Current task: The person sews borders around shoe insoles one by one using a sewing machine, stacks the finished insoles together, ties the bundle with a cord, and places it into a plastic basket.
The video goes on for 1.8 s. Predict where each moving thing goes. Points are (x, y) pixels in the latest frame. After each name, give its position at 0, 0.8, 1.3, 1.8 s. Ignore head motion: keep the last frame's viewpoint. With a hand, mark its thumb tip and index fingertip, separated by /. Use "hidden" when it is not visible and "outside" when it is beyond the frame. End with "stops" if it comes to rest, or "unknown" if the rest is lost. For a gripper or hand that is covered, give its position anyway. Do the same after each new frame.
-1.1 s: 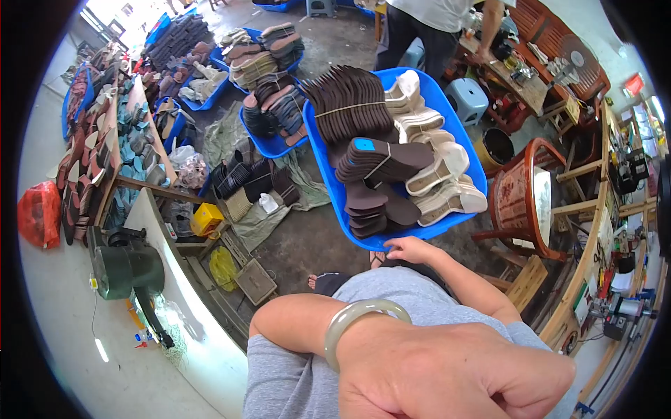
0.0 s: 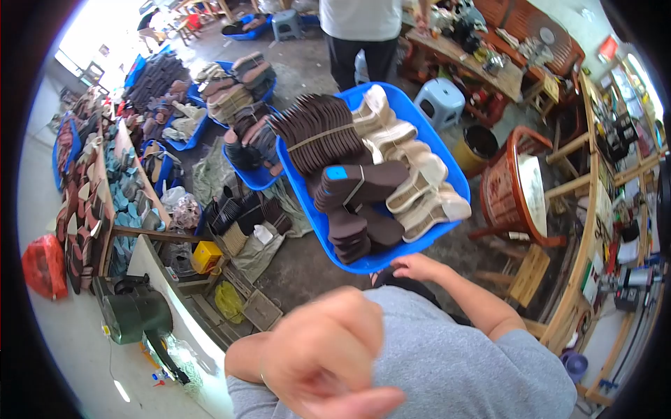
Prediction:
left hand: (400, 401)/(368, 384) outside/(541, 400) outside outside
right hand: (396, 276)/(393, 269) (442, 300)/(440, 309) (440, 295)/(437, 305) (443, 292)/(438, 305)

